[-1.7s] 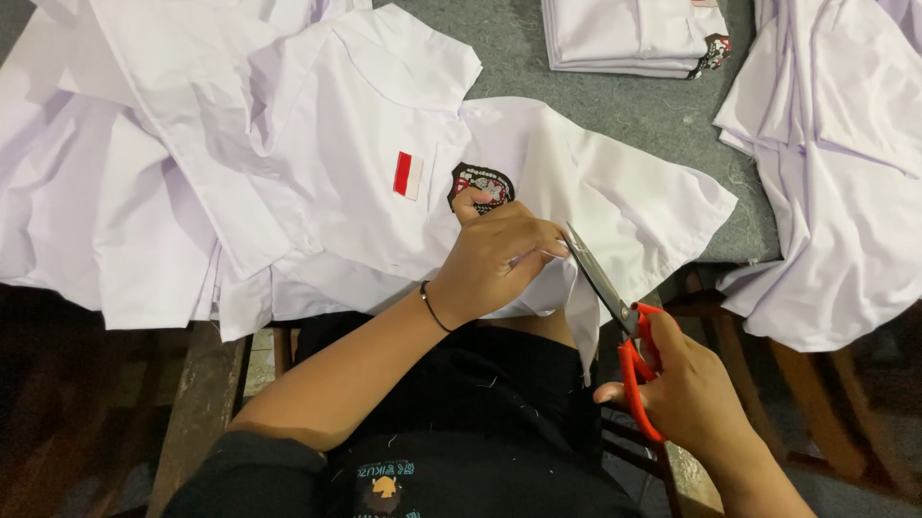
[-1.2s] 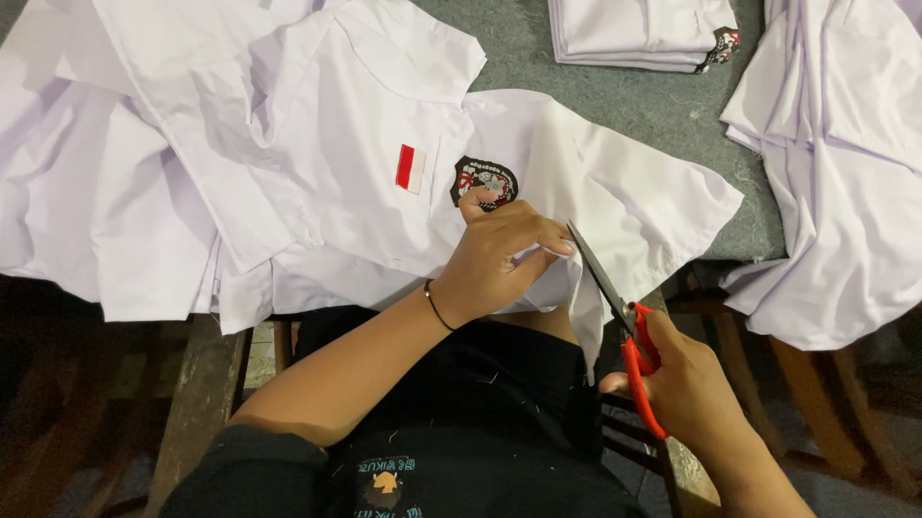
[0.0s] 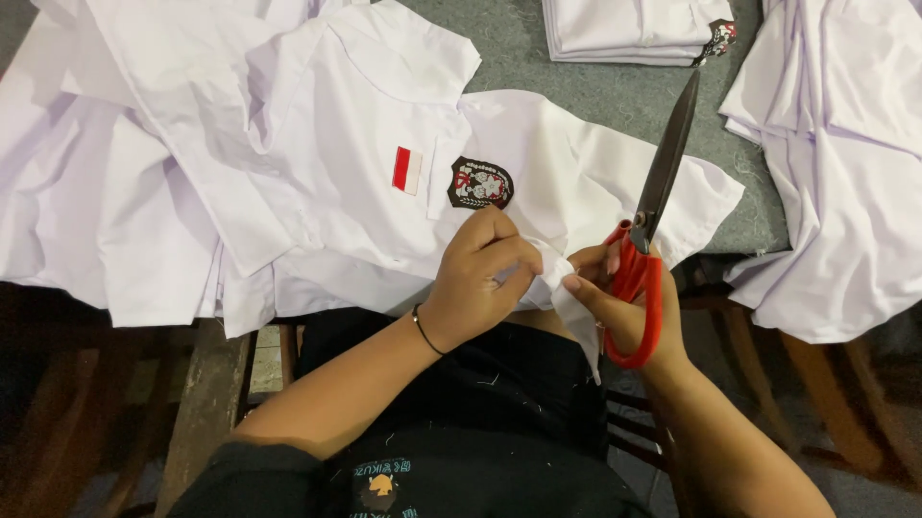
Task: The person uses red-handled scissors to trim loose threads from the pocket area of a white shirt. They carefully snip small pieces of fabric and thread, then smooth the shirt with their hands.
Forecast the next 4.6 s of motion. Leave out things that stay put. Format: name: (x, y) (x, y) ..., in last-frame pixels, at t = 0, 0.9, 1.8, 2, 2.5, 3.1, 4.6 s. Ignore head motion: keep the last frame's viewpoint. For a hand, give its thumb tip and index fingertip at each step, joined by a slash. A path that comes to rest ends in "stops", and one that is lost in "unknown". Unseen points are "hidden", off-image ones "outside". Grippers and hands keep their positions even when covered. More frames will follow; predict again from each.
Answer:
left hand: (534, 250)/(533, 273) (549, 285)/(535, 289) (546, 290)/(535, 294) (545, 292)/(537, 297) (543, 291)/(536, 295) (543, 292)/(536, 294) (539, 291)/(534, 264)

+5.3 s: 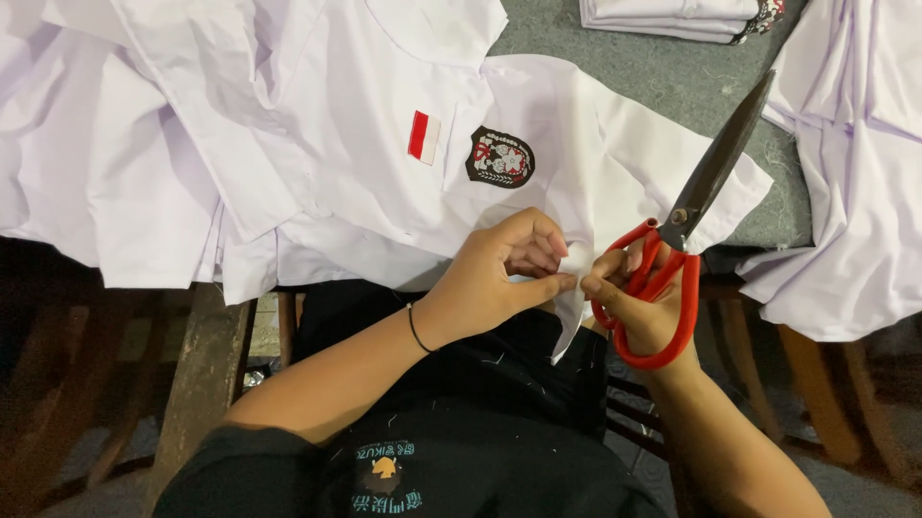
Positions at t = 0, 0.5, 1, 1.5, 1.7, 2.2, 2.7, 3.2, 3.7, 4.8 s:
red-handled scissors: (674, 229) (671, 228) (683, 229) (692, 235) (695, 245) (678, 249) (668, 238) (720, 266) (667, 392) (648, 370)
left hand: (570, 282)/(562, 252) (572, 271)/(566, 254) (571, 272)/(578, 266) (574, 285)/(579, 268) (577, 285)/(577, 264) (570, 279)/(571, 270) (563, 275)/(567, 286) (572, 267)/(571, 277) (577, 267)/(574, 271) (568, 264)/(566, 264)
right hand: (585, 287)/(631, 271) (584, 285)/(629, 269) (591, 287)/(633, 273) (594, 275)/(641, 266) (593, 276)/(639, 270) (580, 275)/(626, 274) (581, 285)/(625, 273) (776, 371)/(654, 305) (765, 412)/(658, 384) (740, 400)/(659, 435)

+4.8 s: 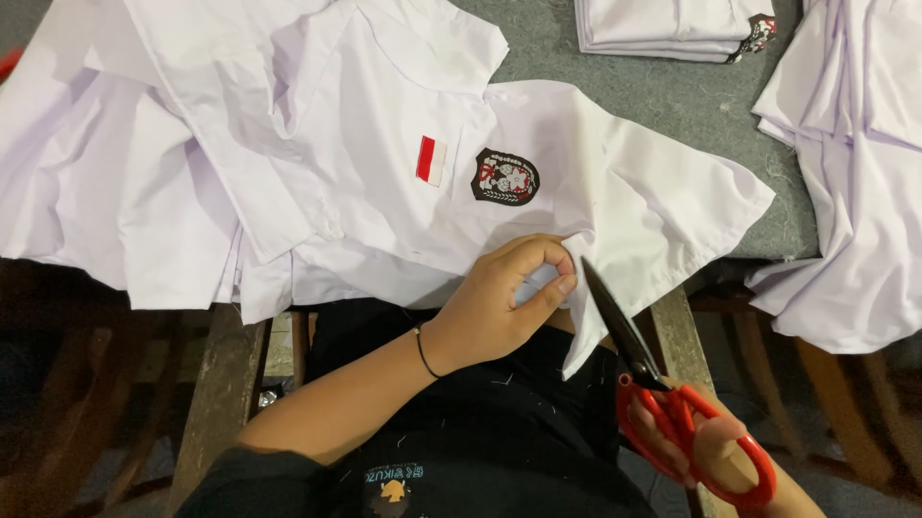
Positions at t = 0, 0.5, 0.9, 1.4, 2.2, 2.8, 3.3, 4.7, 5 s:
red-handled scissors: (655, 384) (709, 381) (644, 412) (635, 397) (669, 391) (779, 225) (725, 93) (698, 106) (698, 106)
left hand: (570, 280)/(569, 280) (568, 272)/(569, 279) (567, 276)/(566, 284) (570, 285)/(568, 292) (558, 285)/(558, 294) (499, 185)/(507, 212) (450, 119)/(442, 123) (348, 124)/(310, 38) (253, 43)/outside
right hand: (747, 412)/(670, 450) (716, 460)/(675, 394) (732, 443)/(611, 449) (706, 444)/(623, 443) (730, 455)/(644, 432) (737, 244)/(766, 271) (728, 112)/(738, 104) (578, 291)/(594, 237) (724, 260)/(712, 230)

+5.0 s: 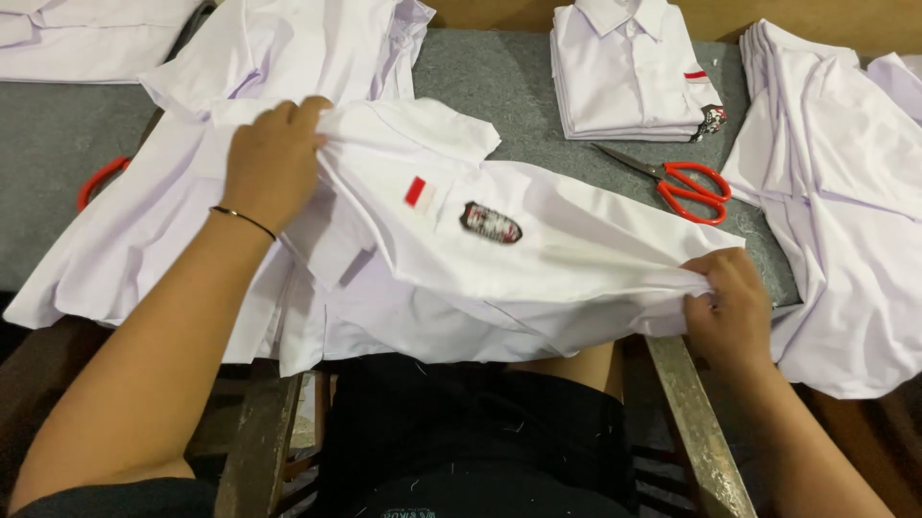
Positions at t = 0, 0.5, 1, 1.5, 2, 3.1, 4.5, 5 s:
white shirt with flag patch and black pocket badge: (473, 237) (444, 203) (436, 208) (430, 218) (437, 211) (438, 222) stops
left hand: (309, 143)/(323, 112) (237, 75)/(243, 55) (245, 85)/(247, 65) (264, 82)/(248, 63) (258, 80)/(247, 73) (694, 489)/(699, 486) (519, 206)/(502, 166) (500, 198)/(500, 167)
right hand: (699, 298)/(685, 273) (712, 294)/(696, 267) (701, 336)/(686, 318) (671, 254)/(674, 269) (772, 142)/(782, 154) (622, 220)/(608, 198) (707, 252)/(720, 223) (664, 268)/(667, 239)

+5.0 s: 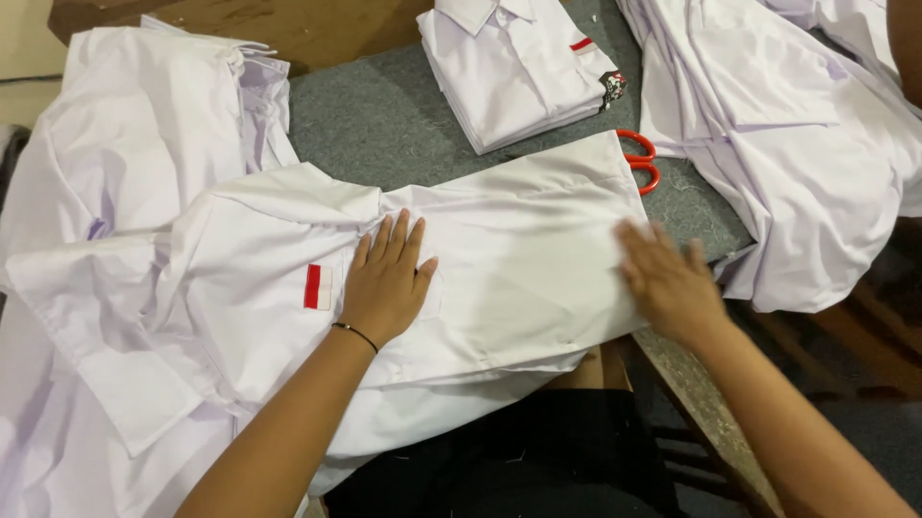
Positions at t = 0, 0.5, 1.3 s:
right hand: (622, 271)/(614, 238) (558, 318)/(547, 275) (763, 262)/(766, 261)

